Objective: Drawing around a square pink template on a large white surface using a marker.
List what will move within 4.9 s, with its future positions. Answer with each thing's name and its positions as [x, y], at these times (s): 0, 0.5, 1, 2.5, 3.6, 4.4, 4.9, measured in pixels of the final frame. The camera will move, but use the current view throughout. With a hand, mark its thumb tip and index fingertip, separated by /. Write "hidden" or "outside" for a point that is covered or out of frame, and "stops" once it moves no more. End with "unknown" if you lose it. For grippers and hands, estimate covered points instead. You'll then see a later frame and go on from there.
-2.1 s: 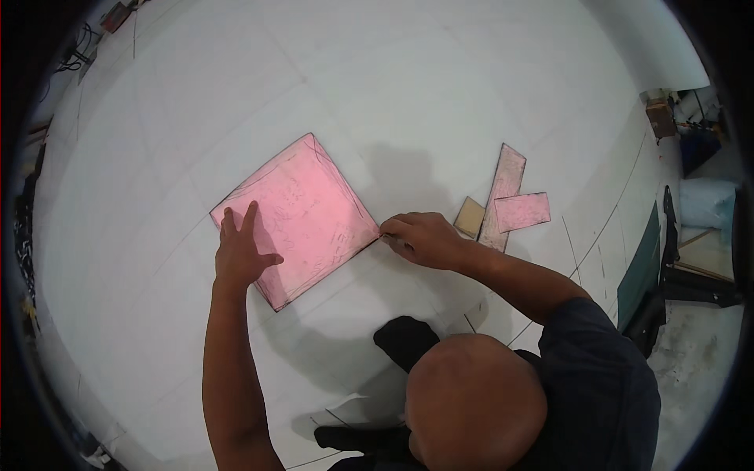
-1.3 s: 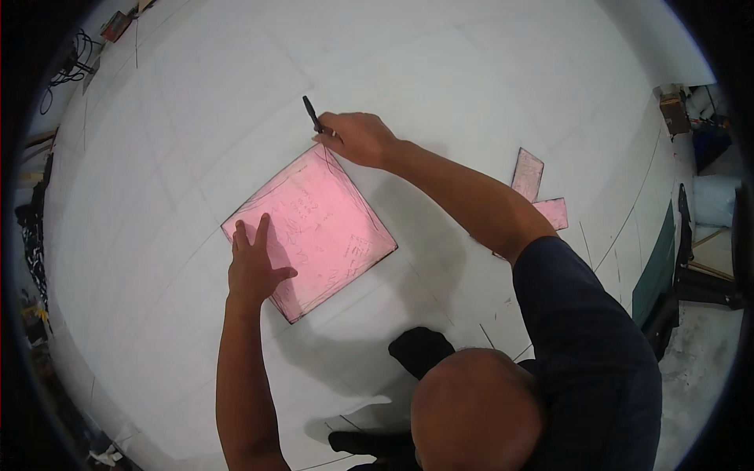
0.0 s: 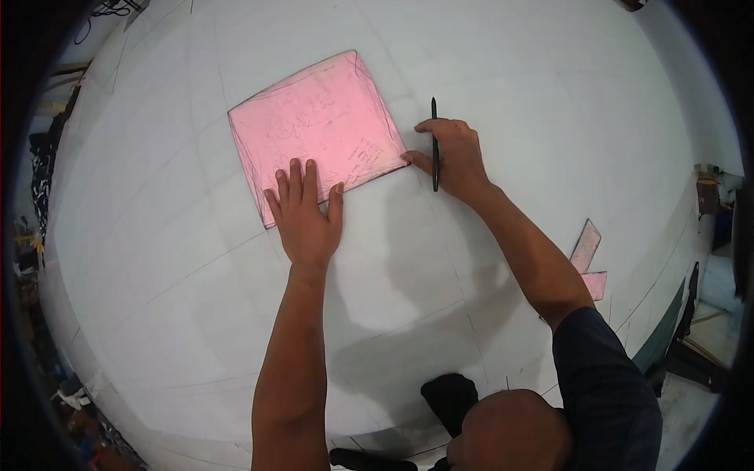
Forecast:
black marker pen: [435, 145] [440, 147] [447, 142] [450, 119] [260, 78] [362, 37] [262, 85]
left hand: [337, 182]/[309, 158] [339, 183]/[316, 163] [343, 182]/[319, 162] [343, 187]/[316, 168] [350, 192]/[322, 169] [346, 194]/[320, 173] [343, 196]/[317, 176]
right hand: [409, 152]/[421, 127] [412, 156]/[424, 127] [417, 149]/[430, 119] [421, 107]/[424, 93] [241, 88]/[253, 89] [351, 41]/[363, 42] [250, 92]/[260, 90]

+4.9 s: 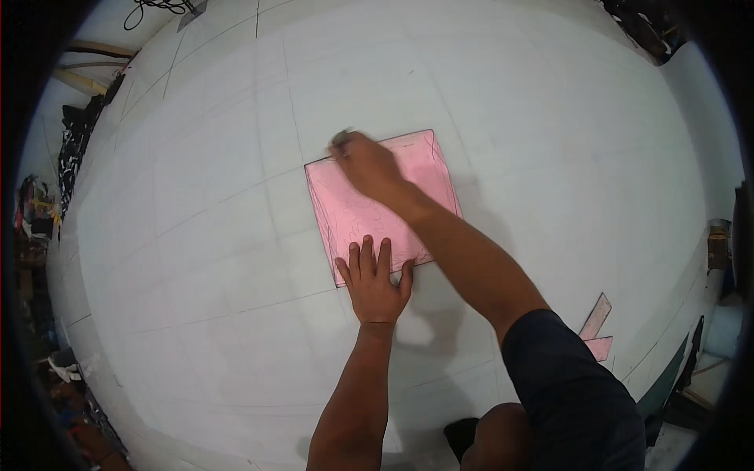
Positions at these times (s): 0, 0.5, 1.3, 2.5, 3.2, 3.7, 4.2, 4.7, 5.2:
square pink template: [383, 206] [389, 204] [389, 205] [388, 206] [373, 235] [353, 115] [359, 108] [365, 110] [365, 109]
black marker pen: [342, 140] [459, 121] [482, 257] [481, 136] [468, 152] [469, 150] [457, 131] [471, 129] [473, 128]
left hand: [405, 260]/[385, 238] [407, 257]/[386, 237] [402, 257]/[383, 234] [400, 266]/[382, 242] [391, 285]/[370, 260] [361, 160]/[344, 139] [371, 154]/[349, 137] [381, 148]/[360, 132] [383, 145]/[362, 129]
right hand: [331, 146]/[338, 144] [444, 118]/[445, 116] [476, 257]/[478, 248] [472, 117]/[472, 111] [455, 139]/[459, 131] [455, 139]/[460, 129] [431, 129]/[449, 113] [440, 130]/[460, 112] [442, 129]/[461, 112]

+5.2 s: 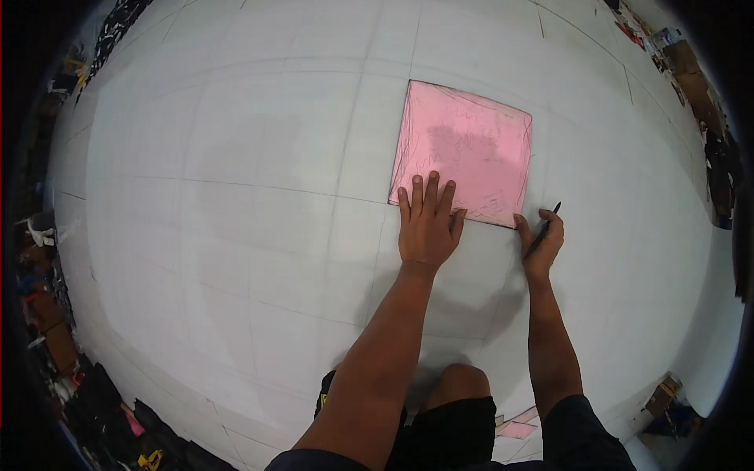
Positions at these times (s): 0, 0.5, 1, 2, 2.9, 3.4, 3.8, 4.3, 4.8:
black marker pen: [542, 231] [541, 230] [540, 232] [524, 112] [490, 92] [554, 118] [512, 96] [477, 82] [548, 126]
right hand: [517, 213]/[542, 209] [516, 213]/[541, 209] [515, 216]/[542, 211] [506, 97]/[501, 95] [471, 84]/[471, 87] [540, 110]/[535, 114] [511, 97]/[517, 100] [462, 78]/[465, 80] [535, 119]/[536, 118]

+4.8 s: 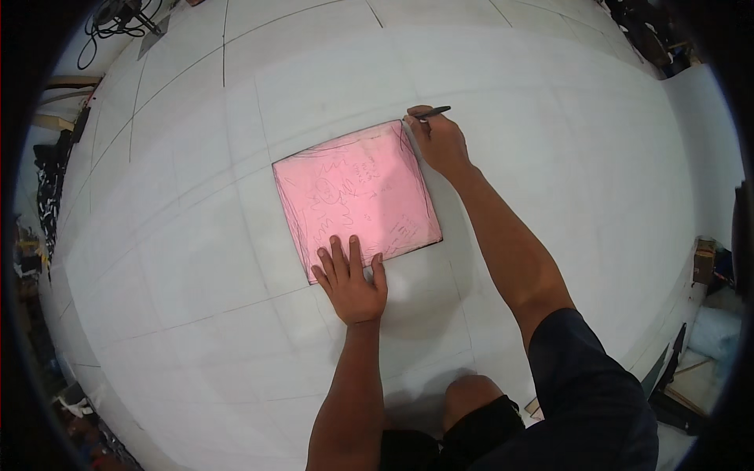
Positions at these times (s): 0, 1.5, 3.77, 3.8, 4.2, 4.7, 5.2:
square pink template: [356, 200] [354, 204] [331, 103] stops
black marker pen: [428, 113] [452, 101] [442, 126] [442, 127] [439, 126] [444, 97] [282, 53]
left hand: [375, 255]/[353, 233] [370, 262]/[347, 241] [347, 143]/[327, 127] [347, 143]/[327, 127] [345, 148]/[326, 130] [342, 148]/[321, 129] [347, 154]/[326, 133]
right hand: [410, 117]/[413, 113] [431, 95]/[429, 92] [412, 123]/[431, 104] [412, 123]/[431, 104] [410, 121]/[430, 102] [430, 79]/[437, 71] [264, 63]/[270, 63]

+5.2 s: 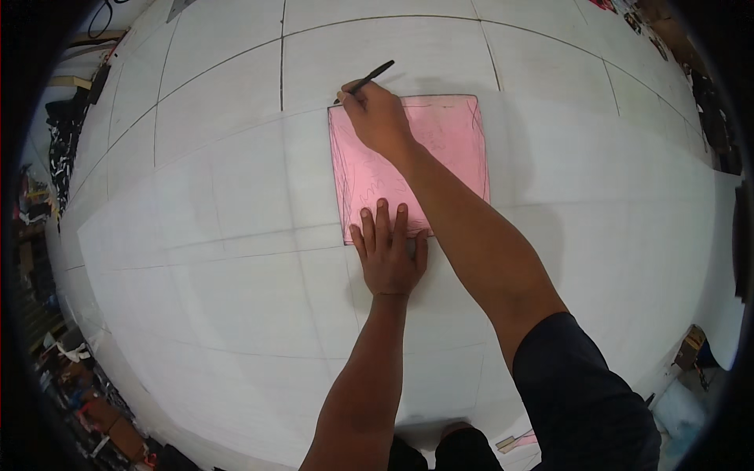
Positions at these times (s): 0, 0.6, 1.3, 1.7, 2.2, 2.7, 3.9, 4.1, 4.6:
square pink template: [409, 168] [409, 167] [407, 168] [409, 170] [407, 168] [405, 167] [401, 165] [398, 160] [394, 299]
black marker pen: [364, 81] [428, 87] [494, 85] [320, 113] [516, 99] [486, 124] [519, 318] [482, 391] [471, 375]
left hand: [419, 230]/[402, 202] [420, 230]/[402, 203] [416, 230]/[399, 204] [417, 230]/[400, 204] [415, 230]/[399, 204] [411, 229]/[396, 202] [407, 228]/[393, 201] [405, 222]/[390, 195] [407, 355]/[393, 339]
right hand: [340, 93]/[345, 88] [405, 91]/[409, 88] [479, 86]/[483, 86] [348, 105]/[350, 100] [497, 96]/[496, 89] [483, 125]/[482, 112] [507, 300]/[511, 300] [471, 388]/[475, 383] [466, 367]/[471, 363]

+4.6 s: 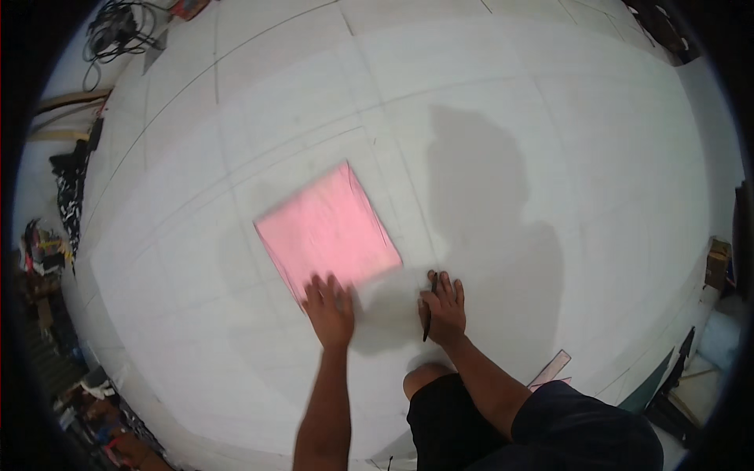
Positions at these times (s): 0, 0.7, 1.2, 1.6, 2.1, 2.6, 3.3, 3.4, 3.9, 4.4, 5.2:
square pink template: [329, 235] [360, 376] [360, 378] [451, 397] [451, 396] [451, 396] [452, 395] [453, 391] [492, 410] stops
black marker pen: [430, 306] [426, 284] [414, 386] [519, 393] [564, 380] [494, 379] [488, 373] [478, 378] [517, 402] [524, 394] [523, 394]
left hand: [348, 287]/[330, 271] [409, 403]/[376, 394] [407, 407]/[373, 403] [420, 409]/[396, 405] [415, 410]/[394, 406] [394, 413]/[371, 412] [431, 415]/[408, 409] [434, 415]/[412, 408] [442, 411]/[420, 402] [454, 406]/[443, 391] [450, 408]/[443, 392]
right hand: [422, 299]/[425, 292] [418, 279]/[422, 268] [408, 387]/[404, 382] [510, 390]/[513, 387] [555, 378]/[565, 372] [487, 381]/[489, 369] [482, 376]/[480, 368] [473, 381]/[471, 371] [510, 400]/[513, 395] [512, 392]/[521, 384] [510, 393]/[520, 384]

